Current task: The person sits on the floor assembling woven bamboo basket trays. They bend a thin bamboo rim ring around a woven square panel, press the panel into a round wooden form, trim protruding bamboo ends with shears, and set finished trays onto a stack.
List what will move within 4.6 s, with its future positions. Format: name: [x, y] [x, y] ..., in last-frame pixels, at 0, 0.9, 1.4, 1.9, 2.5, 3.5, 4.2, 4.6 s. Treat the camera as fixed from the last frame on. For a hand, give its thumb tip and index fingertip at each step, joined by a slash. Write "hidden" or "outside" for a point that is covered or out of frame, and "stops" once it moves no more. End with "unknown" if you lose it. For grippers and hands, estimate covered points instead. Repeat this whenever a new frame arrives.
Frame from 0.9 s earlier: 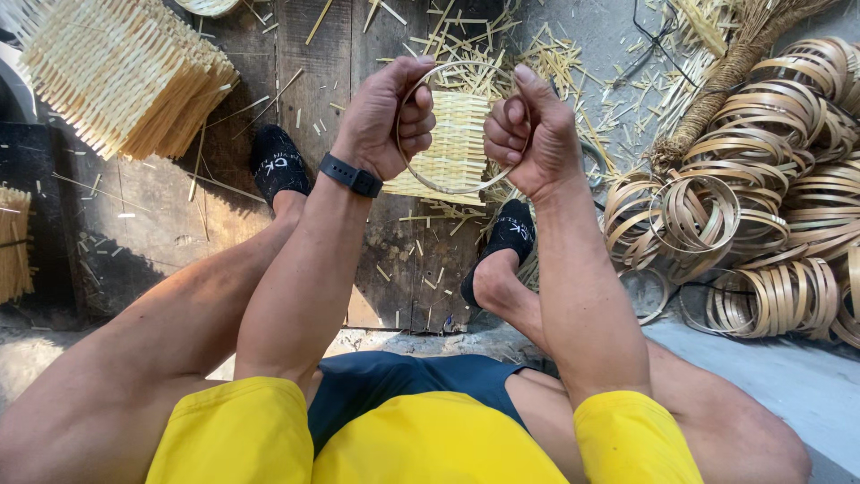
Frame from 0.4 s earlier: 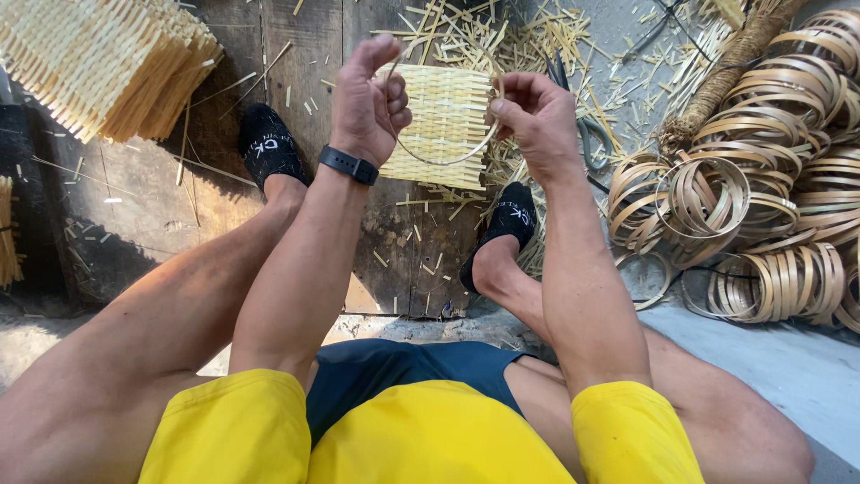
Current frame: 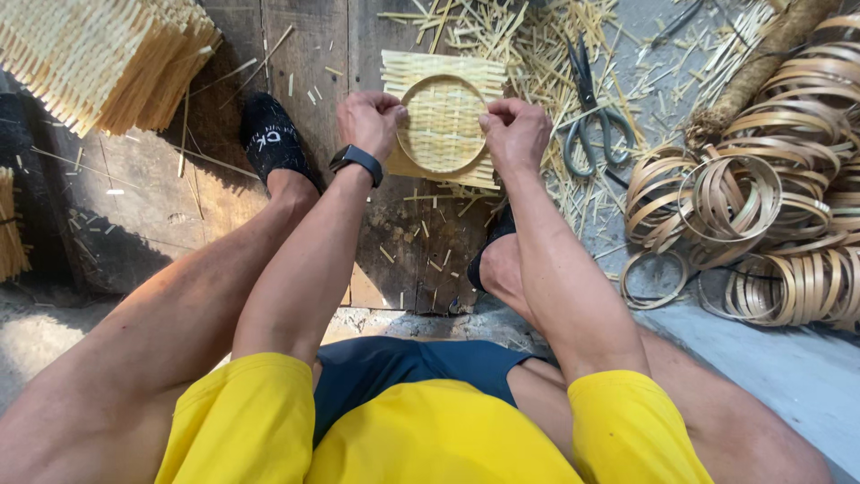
thin bamboo rim ring: [442, 125] [442, 126] [444, 125] [446, 120] [450, 130] [456, 117] [472, 113] [465, 105]
woven square bamboo panel: [442, 118] [442, 118] [442, 118] [454, 111] [452, 130] [457, 113] [472, 110] [466, 102]
round wooden form with block handle: hidden hidden hidden hidden hidden [459, 115] [477, 112] [466, 106]
large metal shears: [591, 110] [591, 110] [591, 110] [591, 110] [591, 110] [591, 110] [615, 128] [540, 148]
left hand: [399, 107]/[396, 101] [400, 111]/[395, 106] [402, 110]/[397, 105] [447, 78]/[443, 63] [459, 72]/[459, 74] [454, 166]/[466, 153] [480, 152]/[503, 108] [477, 148]/[473, 101]
right hand: [486, 118]/[490, 108] [486, 120]/[489, 115] [486, 119]/[492, 111] [454, 148]/[454, 171] [477, 126]/[476, 138] [611, 147]/[626, 136] [571, 154]/[579, 163] [516, 160]/[516, 183]

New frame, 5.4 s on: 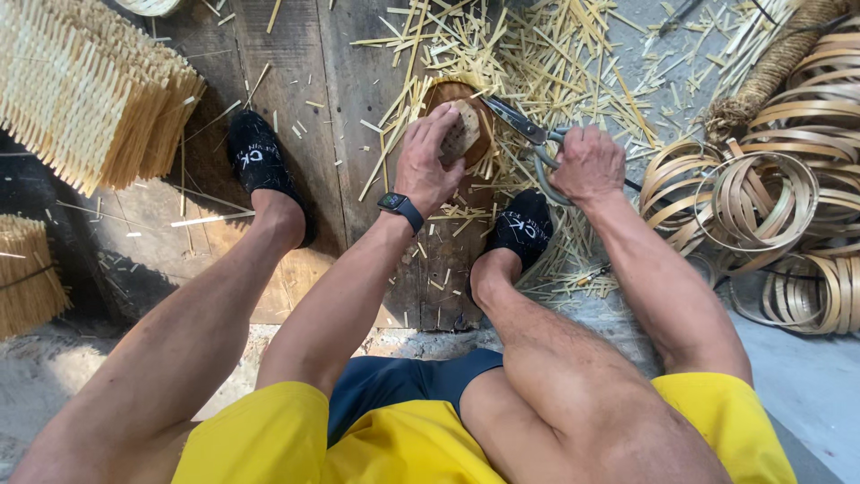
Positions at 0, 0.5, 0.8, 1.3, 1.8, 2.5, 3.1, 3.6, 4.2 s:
thin bamboo rim ring: [454, 124] [450, 137] [447, 134] [449, 134] [451, 130] [438, 134] [444, 134] [448, 138] [446, 144]
woven square bamboo panel: [454, 120] [447, 136] [444, 134] [446, 134] hidden hidden hidden hidden hidden
round wooden form with block handle: [457, 126] [455, 141] [451, 137] [450, 137] [451, 131] [444, 135] [446, 136] [450, 140] [446, 147]
large metal shears: [537, 137] [541, 132] [537, 129] [538, 127] [536, 121] [535, 129] [525, 125] [520, 124] [585, 102]
left hand: [458, 161]/[454, 108] [444, 165]/[468, 127] [453, 167]/[462, 126] [448, 171]/[461, 127] [458, 162]/[441, 95] [458, 165]/[443, 106] [465, 173]/[460, 111] [453, 182]/[475, 135] [431, 121]/[420, 107]
right hand: [562, 152]/[575, 153] [560, 145]/[578, 140] [561, 136]/[572, 133] [562, 136]/[576, 130] [552, 133]/[574, 123] [559, 136]/[572, 136] [540, 143]/[568, 131] [533, 144]/[565, 126] [573, 133]/[613, 104]

